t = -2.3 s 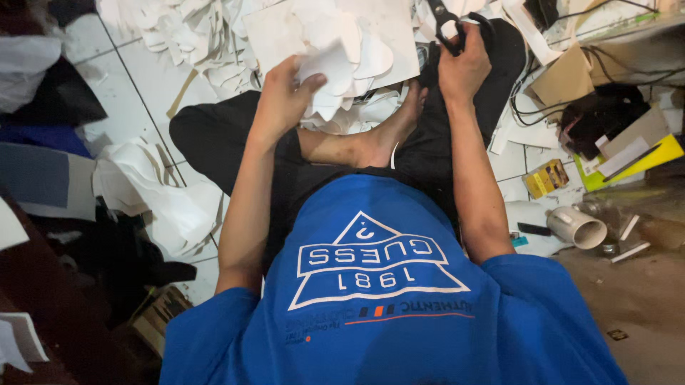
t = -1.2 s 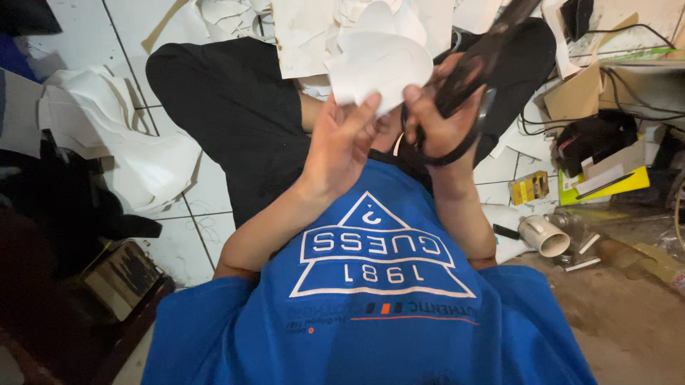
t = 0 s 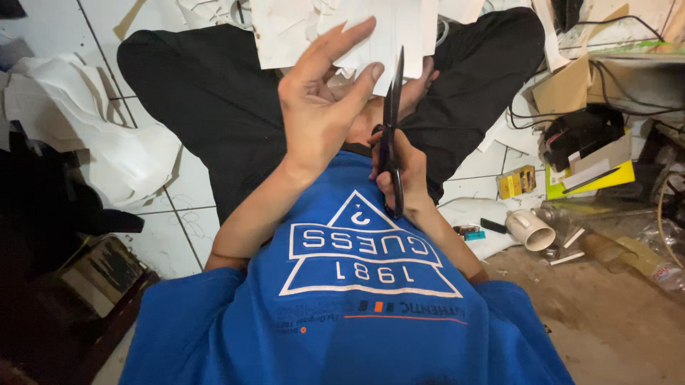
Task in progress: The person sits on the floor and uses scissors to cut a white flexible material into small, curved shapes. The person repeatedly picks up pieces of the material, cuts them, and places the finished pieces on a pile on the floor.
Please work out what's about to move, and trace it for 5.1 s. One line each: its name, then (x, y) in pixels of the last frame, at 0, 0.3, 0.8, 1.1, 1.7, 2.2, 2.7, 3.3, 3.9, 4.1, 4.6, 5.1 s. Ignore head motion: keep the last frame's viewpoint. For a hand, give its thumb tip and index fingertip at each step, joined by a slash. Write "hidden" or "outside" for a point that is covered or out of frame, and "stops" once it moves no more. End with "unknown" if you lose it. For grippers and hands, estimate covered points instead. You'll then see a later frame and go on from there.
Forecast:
black scissors: (392, 126) (387, 124) (374, 118) (373, 116) (376, 117) (374, 116) (377, 112) (379, 114) (383, 112) (387, 111) (386, 109) (396, 112)
rounded white material piece: (380, 37) (372, 35) (360, 8) (358, 6) (360, 2) (357, 6) (361, 1) (366, 4) (371, 21) (378, 39) (375, 37) (387, 63)
left hand: (377, 67)/(366, 29) (371, 71)/(363, 34) (350, 52)/(334, 5) (349, 53)/(334, 8) (352, 57)/(333, 4) (348, 59)/(327, 1) (354, 57)/outside (359, 60)/(340, 3) (367, 72)/(352, 11) (372, 85)/(360, 28) (370, 86)/(356, 25) (377, 106)/(371, 37)
right hand: (385, 177)/(370, 141) (382, 183)/(374, 154) (363, 170)/(363, 145) (361, 173)/(360, 140) (367, 185)/(363, 139) (369, 193)/(356, 142) (371, 193)/(361, 141) (368, 188)/(363, 151) (369, 190)/(363, 151) (377, 189)/(369, 144) (369, 182)/(366, 155) (380, 191)/(367, 149)

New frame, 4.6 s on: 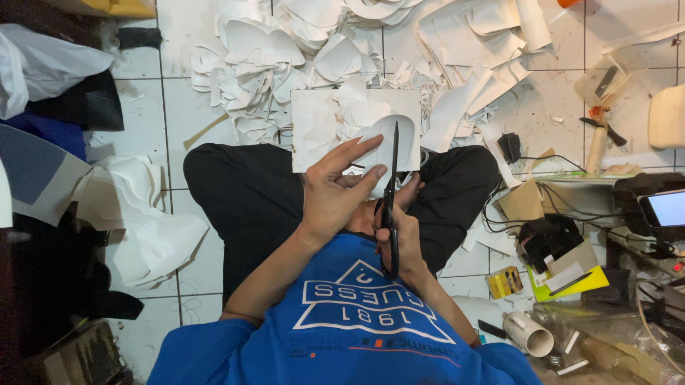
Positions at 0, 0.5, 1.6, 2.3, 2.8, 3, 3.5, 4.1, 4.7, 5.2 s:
black scissors: (390, 192) (398, 190) (393, 193) (394, 197) (395, 198) (395, 202) (394, 205) stops
rounded white material piece: (386, 143) (393, 157) (378, 170) (370, 148) (383, 157) (385, 157) (381, 158) (377, 154) (386, 151) (383, 143)
left hand: (383, 170)/(376, 137) (387, 183)/(384, 143) (382, 161)/(379, 162) (359, 133)/(332, 124) (388, 164)/(383, 148) (393, 164)/(382, 146) (385, 169)/(373, 148) (381, 166)/(369, 139) (386, 170)/(368, 152) (380, 169)/(363, 149)
right hand: (379, 240)/(374, 229) (389, 238)/(376, 220) (399, 249)/(374, 227) (402, 252)/(372, 234) (397, 239)/(369, 234) (396, 244)/(372, 235) (393, 249)/(374, 238) (392, 253)/(376, 248) (387, 256)/(371, 230) (386, 261)/(372, 242)

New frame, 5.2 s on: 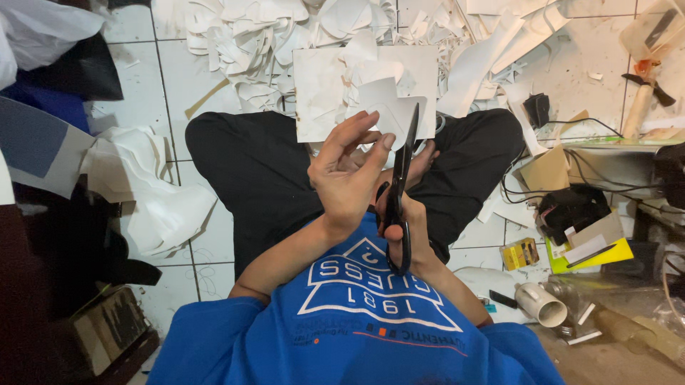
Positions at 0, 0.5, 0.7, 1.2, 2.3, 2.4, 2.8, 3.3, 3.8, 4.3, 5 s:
rounded white material piece: (392, 109) (398, 112) (401, 111) (399, 110) (408, 144) (410, 144) (403, 144) (396, 139) (371, 137) (381, 145) (374, 135)
left hand: (388, 139)/(368, 116) (395, 140)/(381, 108) (397, 142)/(382, 109) (392, 139)/(382, 104) (397, 139)/(393, 145) (398, 145)/(394, 147) (391, 137)/(389, 139) (388, 132)/(386, 136) (382, 124)/(380, 127) (393, 144)/(393, 144) (382, 134)/(384, 138)
right hand: (393, 241)/(379, 218) (388, 246)/(378, 223) (389, 247)/(378, 223) (385, 239)/(380, 226) (392, 240)/(381, 216) (396, 238)/(380, 204) (399, 242)/(381, 216) (398, 245)/(378, 224) (396, 247)/(378, 231) (409, 245)/(374, 217) (410, 246)/(383, 233)

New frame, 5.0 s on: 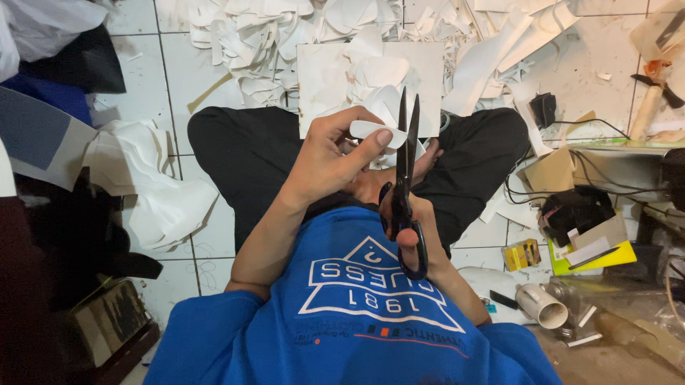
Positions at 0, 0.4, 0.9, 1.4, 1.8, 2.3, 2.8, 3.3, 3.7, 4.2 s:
black scissors: (404, 180) (403, 172) (391, 155) (431, 147) (433, 147) (398, 174) (419, 165) (421, 175) (397, 183) (411, 168)
rounded white material piece: (378, 133) (379, 113) (329, 88) (323, 84) (318, 81) stops
narrow white material strip: hidden hidden hidden hidden hidden (361, 46) (423, 80) (419, 74) (405, 65) (419, 100)
left hand: (387, 132)/(388, 137) (381, 114)/(380, 121) (337, 94)/(330, 94) (325, 80)/(297, 72) (350, 107)/(344, 98) (360, 78)/(357, 76) (418, 106)/(414, 104) (404, 97)/(402, 96) (394, 95)/(389, 96) (411, 129)/(404, 125)
right hand: (413, 246)/(385, 232) (412, 237)/(390, 220) (387, 173)/(383, 188) (427, 167)/(415, 180) (424, 168)/(415, 184) (393, 219)/(382, 192) (411, 211)/(397, 194) (398, 191)/(396, 205) (391, 231)/(382, 206) (399, 213)/(385, 198)

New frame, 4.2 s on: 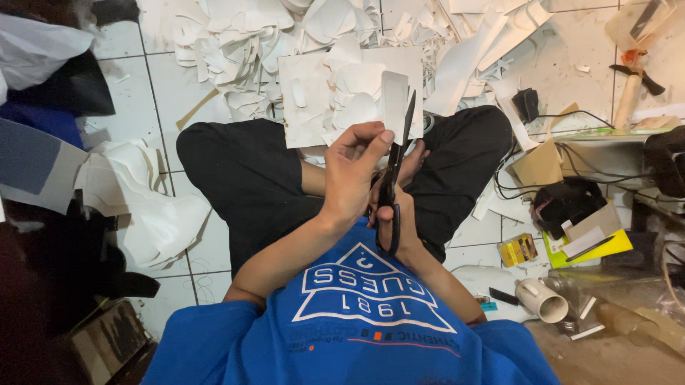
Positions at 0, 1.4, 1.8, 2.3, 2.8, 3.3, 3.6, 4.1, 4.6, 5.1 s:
black scissors: (394, 171) (379, 174) (392, 171) (374, 182) (378, 182) (381, 185) (379, 184) (380, 189) (380, 189) (383, 183)
narrow white material strip: (394, 105) (328, 75) (323, 71) (360, 98) (364, 104) (368, 108) (367, 106) (364, 107) (367, 110) (372, 114)
left hand: (388, 133)/(382, 130) (330, 106)/(317, 76) (323, 109)/(313, 74) (360, 128)/(352, 94) (363, 131)/(358, 100) (367, 135)/(361, 101) (366, 135)/(360, 101) (365, 131)/(358, 100) (368, 134)/(359, 104) (374, 140)/(365, 107)
right hand: (384, 216)/(372, 202) (369, 206)/(369, 179) (382, 207)/(379, 191) (372, 234)/(360, 206) (372, 236)/(364, 206) (372, 232)/(367, 216) (369, 231)/(368, 217) (377, 239)/(367, 213) (375, 237)/(367, 223) (377, 238)/(368, 215)

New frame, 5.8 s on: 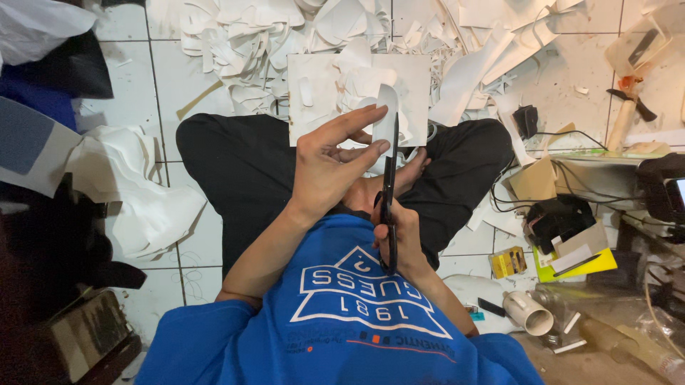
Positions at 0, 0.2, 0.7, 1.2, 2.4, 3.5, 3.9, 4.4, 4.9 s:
narrow white material strip: (384, 118) (387, 125) (390, 137) (396, 151) (385, 154) (370, 152) (366, 148) (360, 140) (375, 128)
left hand: (385, 145)/(379, 110) (388, 151)/(381, 115) (390, 160)/(384, 126) (392, 176)/(391, 141) (392, 163)/(382, 164) (383, 152)/(380, 150) (380, 148)/(377, 147) (378, 143)/(373, 146) (389, 156)/(361, 172)
right hand: (376, 237)/(371, 225) (380, 238)/(373, 220) (384, 235)/(376, 222) (392, 233)/(379, 209) (393, 248)/(371, 202) (402, 257)/(378, 232) (401, 256)/(378, 232) (399, 257)/(376, 232) (392, 245)/(369, 232)

